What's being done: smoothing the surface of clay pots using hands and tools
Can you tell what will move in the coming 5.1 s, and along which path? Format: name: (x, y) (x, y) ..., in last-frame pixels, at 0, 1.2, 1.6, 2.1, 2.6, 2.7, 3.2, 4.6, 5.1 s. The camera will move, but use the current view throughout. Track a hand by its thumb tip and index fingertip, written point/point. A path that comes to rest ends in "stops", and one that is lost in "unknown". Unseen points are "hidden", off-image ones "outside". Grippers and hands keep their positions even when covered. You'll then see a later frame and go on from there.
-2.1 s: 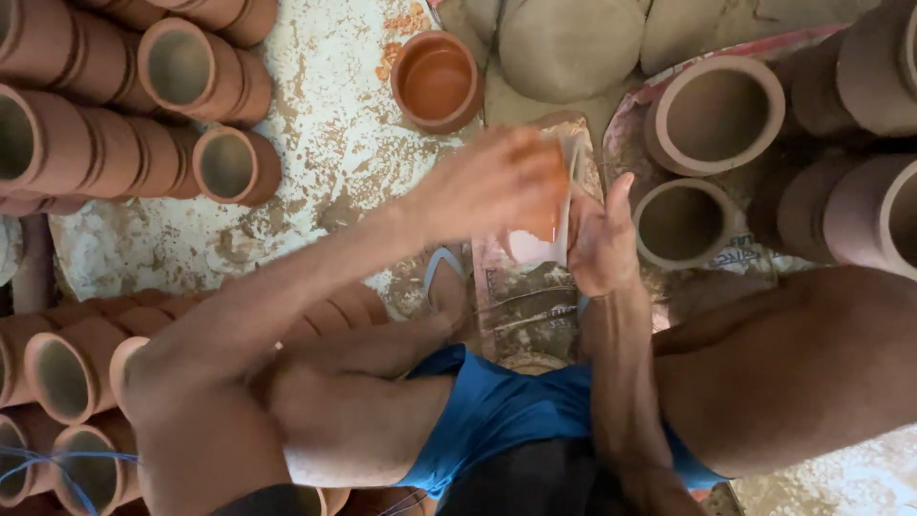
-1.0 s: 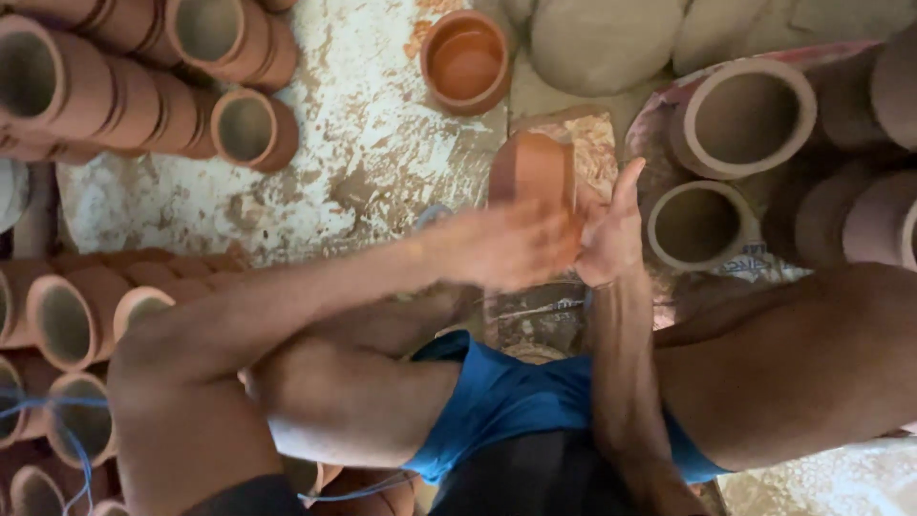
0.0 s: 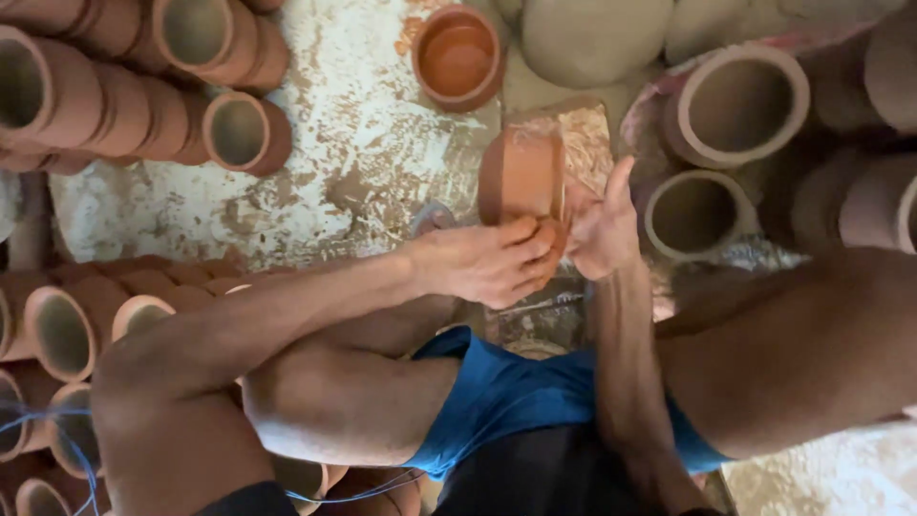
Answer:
clay pot coated with red slip: (523, 181) (539, 205) (534, 204) (530, 210) (524, 208) (529, 194) (524, 195) (533, 211) (526, 208)
orange slip-soaked cloth: (542, 244) (531, 163) (539, 150) (549, 148) (547, 154) (543, 211) (550, 210) (559, 155) (556, 159)
left hand: (528, 260)/(557, 243) (513, 209)/(537, 196) (516, 206)/(546, 186) (538, 189)/(554, 168) (540, 187)/(551, 171) (524, 247)/(545, 229) (540, 240)/(556, 222) (543, 184)/(566, 169) (552, 198)/(564, 187)
right hand: (638, 164)/(531, 168) (657, 162)/(537, 162) (645, 171)/(535, 176) (641, 182)/(538, 196) (629, 182)/(534, 194) (631, 170)/(536, 178) (623, 173)/(523, 177) (635, 183)/(537, 181) (635, 178)/(546, 189)

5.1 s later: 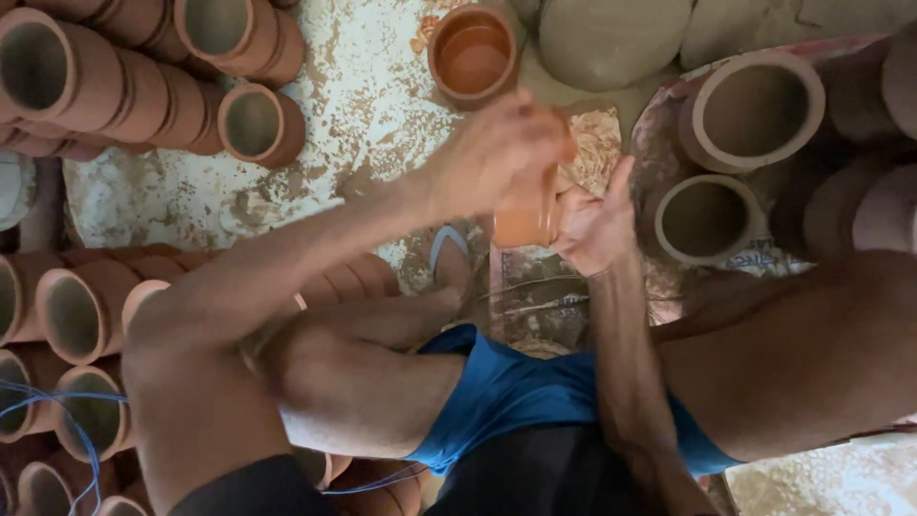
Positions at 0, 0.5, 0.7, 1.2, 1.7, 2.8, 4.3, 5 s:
clay pot coated with red slip: (524, 195) (531, 199) (534, 172) (536, 186) (540, 166) (564, 172) (546, 160) (526, 164)
orange slip-soaked cloth: (556, 143) (561, 130) (554, 220) (556, 168) (493, 104) (533, 253) (521, 162) (548, 195)
left hand: (551, 183)/(564, 172) (557, 143)/(572, 134) (533, 231)/(571, 215) (536, 199)/(563, 185) (508, 114)/(518, 88) (509, 276)/(549, 264) (516, 217)/(539, 196) (530, 224)/(553, 205)
right hand: (635, 164)/(545, 175) (647, 181)/(540, 177) (655, 163)/(548, 164) (647, 153)/(544, 158) (663, 159)/(564, 168) (693, 134)/(595, 113) (664, 146)/(554, 143) (648, 166)/(547, 174)

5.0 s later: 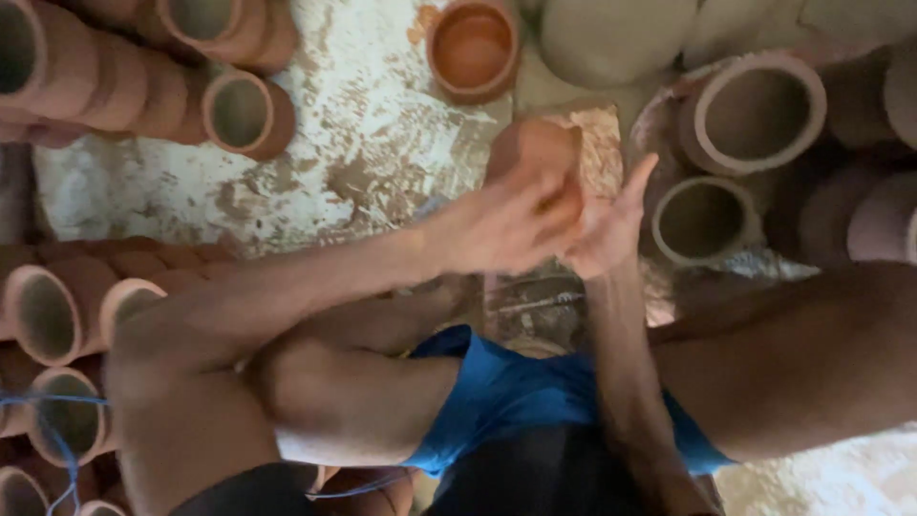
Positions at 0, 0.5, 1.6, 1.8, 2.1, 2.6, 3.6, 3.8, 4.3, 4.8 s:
clay pot coated with red slip: (536, 175) (539, 204) (535, 190) (540, 176) (553, 184) (570, 183) (581, 179) (581, 173) (579, 188) (565, 189)
orange slip-soaked cloth: (559, 208) (573, 145) (564, 113) (556, 180) (529, 168) (551, 204) (537, 204) (490, 207) (451, 112) (455, 111)
left hand: (538, 235)/(563, 218) (558, 182)/(579, 157) (564, 127)/(578, 124) (533, 217)/(563, 205) (525, 209)/(545, 198) (528, 227)/(546, 214) (529, 230)/(549, 217) (477, 233)/(500, 224) (456, 121)/(460, 104) (451, 90)/(464, 78)
right hand: (655, 187)/(555, 186) (666, 175)/(559, 156) (641, 202)/(548, 195) (649, 171)/(549, 159) (657, 169)/(561, 160) (684, 163)/(590, 141) (689, 177)/(604, 146) (695, 175)/(620, 147) (611, 152)/(575, 147) (565, 147)/(564, 155)

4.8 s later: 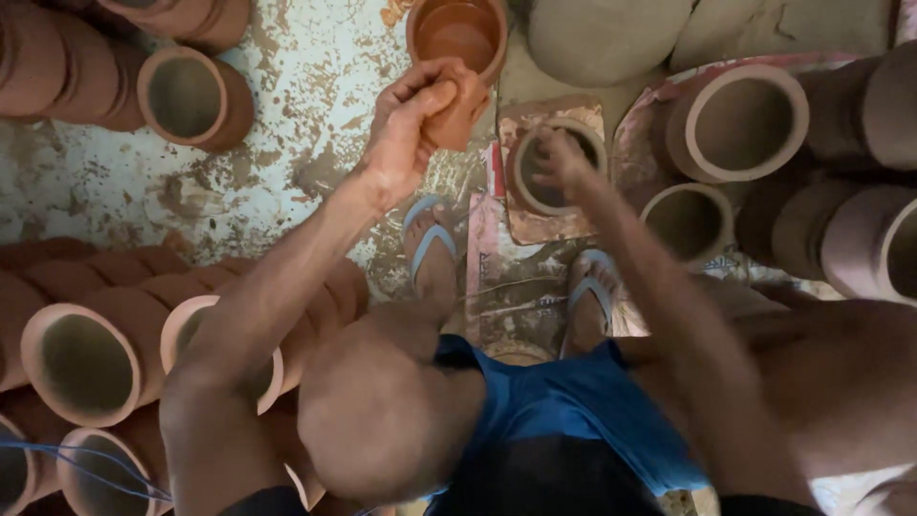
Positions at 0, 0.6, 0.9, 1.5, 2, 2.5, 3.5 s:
clay pot coated with red slip: (555, 166) (574, 176) (571, 186) (586, 153) (572, 161) (582, 160) (566, 159)
orange slip-soaked cloth: (454, 109) (539, 143) (619, 146) (540, 176) (512, 141) (555, 129) (508, 157)
left hand: (450, 85)/(462, 66) (544, 156)/(552, 132) (601, 168)/(621, 158) (549, 183)/(555, 170) (518, 140)/(522, 124) (558, 137)/(569, 121) (522, 164)/(527, 149)
right hand: (556, 121)/(552, 127) (611, 233)/(590, 192) (604, 227)/(596, 211) (553, 202)/(568, 201) (584, 222)/(596, 206) (568, 218)/(570, 169) (556, 196)/(558, 170)

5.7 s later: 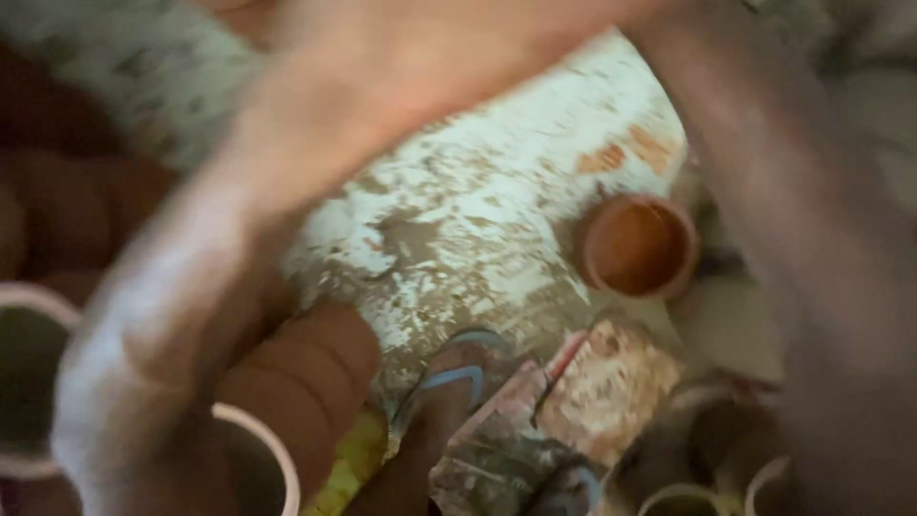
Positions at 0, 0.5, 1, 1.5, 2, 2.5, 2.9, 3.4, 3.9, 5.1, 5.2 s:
pale pinkish clay pot: outside outside (748, 477) (731, 471) outside outside (823, 491) (851, 515) outside outside outside

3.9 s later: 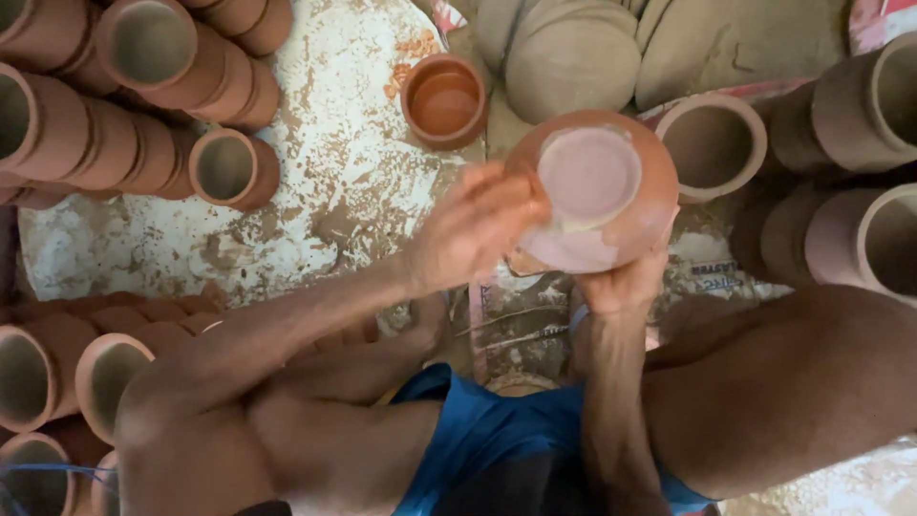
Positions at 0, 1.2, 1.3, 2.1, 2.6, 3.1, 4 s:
orange slip-soaked cloth: (519, 201) (585, 106) (585, 119) (586, 246) (585, 111) (615, 265) (649, 206)
pale pinkish clay pot: (592, 191) (603, 199) (626, 194) (633, 188) (599, 196) (591, 186) (579, 187)
left hand: (518, 223)/(540, 200) (604, 111)/(623, 95) (599, 119)/(617, 99) (568, 267)/(605, 251) (601, 115)/(617, 101) (613, 242)/(656, 255) (625, 265)/(659, 243)
right hand: (675, 205)/(628, 168) (700, 232)/(659, 177) (697, 222)/(668, 171) (698, 228)/(646, 187) (697, 246)/(655, 181) (692, 242)/(662, 180) (666, 218)/(649, 181)

